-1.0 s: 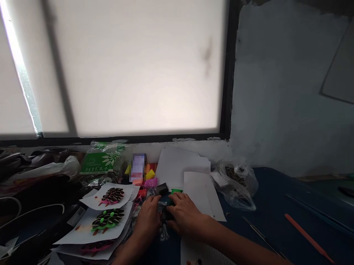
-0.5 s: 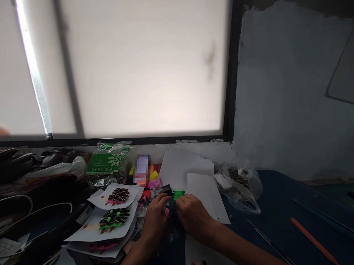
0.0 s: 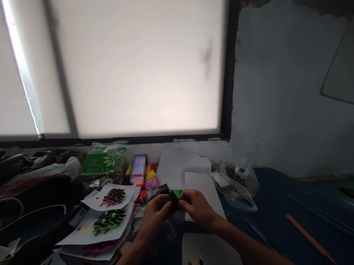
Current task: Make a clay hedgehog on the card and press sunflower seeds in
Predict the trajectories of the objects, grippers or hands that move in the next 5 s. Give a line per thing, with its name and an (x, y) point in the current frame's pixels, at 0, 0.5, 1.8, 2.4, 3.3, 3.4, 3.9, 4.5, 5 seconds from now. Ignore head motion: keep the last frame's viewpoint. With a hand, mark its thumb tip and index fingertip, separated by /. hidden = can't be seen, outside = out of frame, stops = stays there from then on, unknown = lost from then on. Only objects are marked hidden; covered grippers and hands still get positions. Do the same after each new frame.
green clay packet in clear wrapper: (177, 194) (177, 194) (174, 192) (179, 189) (183, 198) (182, 202) (187, 207) (184, 205) (180, 205)
black clay packet: (172, 201) (182, 187) hidden hidden hidden hidden hidden hidden hidden
left hand: (172, 198)/(172, 197) (158, 211)/(165, 202) (174, 224)/(184, 220) (173, 216)/(182, 213) (176, 190)/(174, 184) (185, 199)/(180, 193) (189, 202)/(185, 198) (185, 198)/(184, 197) (187, 200)/(181, 200)
right hand: (180, 199)/(179, 203) (189, 189)/(185, 189) (170, 196)/(171, 189) (173, 193)/(176, 187) (184, 194)/(187, 198) (182, 194)/(184, 202) (188, 196)/(193, 205) (189, 198)/(190, 207) (184, 204)/(188, 212)

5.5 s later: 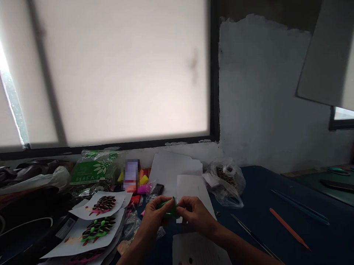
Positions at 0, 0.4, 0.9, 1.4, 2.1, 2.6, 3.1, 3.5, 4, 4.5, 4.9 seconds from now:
green clay packet in clear wrapper: (168, 208) (169, 208) (170, 208) (170, 210) (170, 210) (174, 204) (177, 203) (180, 204) (177, 208) (175, 208) (173, 209)
left hand: (175, 198)/(172, 203) (176, 198)/(172, 203) (179, 201)/(174, 204) (180, 203)/(175, 205) (177, 202)/(174, 204) (176, 201)/(171, 193) (176, 202)/(172, 214) (179, 203)/(174, 215) (183, 214)/(183, 200) (176, 214)/(180, 202) (172, 212)/(173, 217)
right hand: (172, 208)/(177, 214) (173, 206)/(176, 214) (176, 211)/(177, 216) (179, 213)/(177, 216) (179, 213)/(178, 215) (180, 204)/(183, 210) (178, 207)/(185, 216) (185, 200)/(188, 206) (183, 204)/(187, 208) (181, 204)/(184, 206) (178, 218)/(173, 211)

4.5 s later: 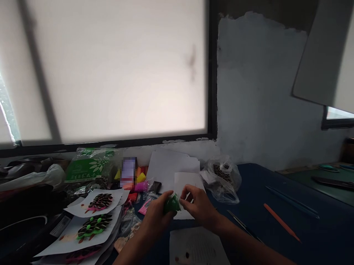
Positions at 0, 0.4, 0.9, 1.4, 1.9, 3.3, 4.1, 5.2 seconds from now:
green clay packet in clear wrapper: (173, 204) (170, 205) (172, 205) (169, 206) (169, 205) (166, 210) (171, 211) (147, 206)
piece of green clay: hidden hidden hidden hidden (183, 201) (181, 202) (184, 208) (192, 200)
left hand: (173, 210)/(177, 198) (170, 209)/(170, 213) (176, 211)/(176, 206) (176, 197)/(172, 204) (179, 199)/(175, 202) (176, 201)/(173, 203) (176, 217)/(172, 220) (176, 202)/(178, 209)
right hand: (178, 200)/(181, 202) (175, 214)/(170, 207) (178, 211)/(178, 203) (175, 212)/(174, 203) (176, 211)/(181, 204) (176, 205)/(179, 204) (180, 217)/(180, 216) (177, 199)/(182, 202)

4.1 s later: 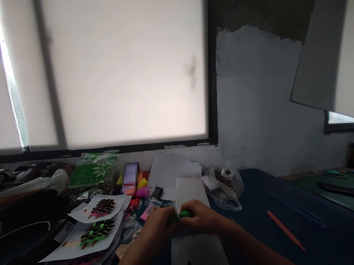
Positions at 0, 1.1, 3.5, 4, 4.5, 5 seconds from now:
green clay packet in clear wrapper: (172, 218) (149, 212) (154, 211) stops
piece of green clay: (185, 214) (193, 206) (193, 222) (199, 222) (198, 223) (193, 221)
left hand: (177, 224)/(174, 227) (177, 208)/(180, 215) (202, 224)/(197, 221) (200, 217)/(199, 222) (198, 214)/(194, 221) (200, 223)/(198, 229)
right hand: (181, 224)/(182, 223) (178, 205)/(183, 208) unknown

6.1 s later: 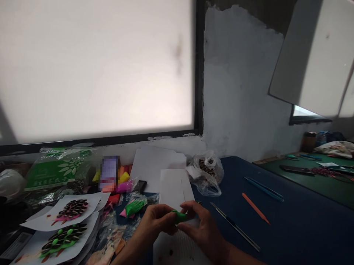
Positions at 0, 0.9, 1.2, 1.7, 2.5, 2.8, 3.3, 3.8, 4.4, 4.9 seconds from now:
piece of green clay: (179, 216) (177, 215) (176, 216) (177, 214) (175, 213) (174, 215) (175, 204) (169, 205) (171, 210) (171, 210)
left hand: (179, 212)/(178, 219) (176, 207)/(177, 215) (179, 212)/(178, 213) (180, 210)/(178, 214) (177, 207)/(178, 207) (180, 209)/(178, 206) (178, 212)/(174, 209) (174, 210)/(170, 210) (176, 214)/(171, 214) (173, 214)/(171, 211)
right hand: (179, 220)/(179, 213) (181, 211)/(181, 222) (181, 213)/(181, 225) (179, 219)/(180, 226) (181, 218)/(170, 206) (177, 213)/(174, 212) (185, 210)/(181, 214) (186, 234)/(184, 238) (184, 232)/(185, 238) (205, 210)/(199, 213)

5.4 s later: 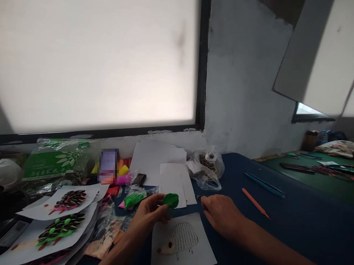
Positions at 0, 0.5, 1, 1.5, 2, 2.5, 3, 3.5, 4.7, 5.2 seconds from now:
green clay packet in clear wrapper: (134, 199) (134, 199) (134, 199) (134, 199) (134, 199) (134, 199) (139, 196) (156, 197) (163, 203) (162, 204)
piece of green clay: (170, 200) (178, 202) (177, 205) (174, 203) (177, 206) (174, 201) (180, 213) (186, 203) (184, 201) (183, 201)
left hand: (172, 203)/(171, 200) (180, 206)/(175, 206) (175, 198)/(175, 206) (179, 208)/(173, 216) (179, 204)/(174, 217) (174, 200)/(173, 200) (135, 198)/(139, 190) (163, 204)/(162, 188) (165, 193)/(165, 199) (164, 192)/(164, 202)
right hand: (210, 208)/(206, 215) (178, 208)/(180, 204) (174, 212)/(177, 210) (174, 199)/(174, 206) (174, 197)/(176, 207) (172, 204)/(179, 207) (172, 203)/(179, 208) (173, 196)/(177, 197) (173, 206)/(174, 201) (174, 206)/(170, 198)

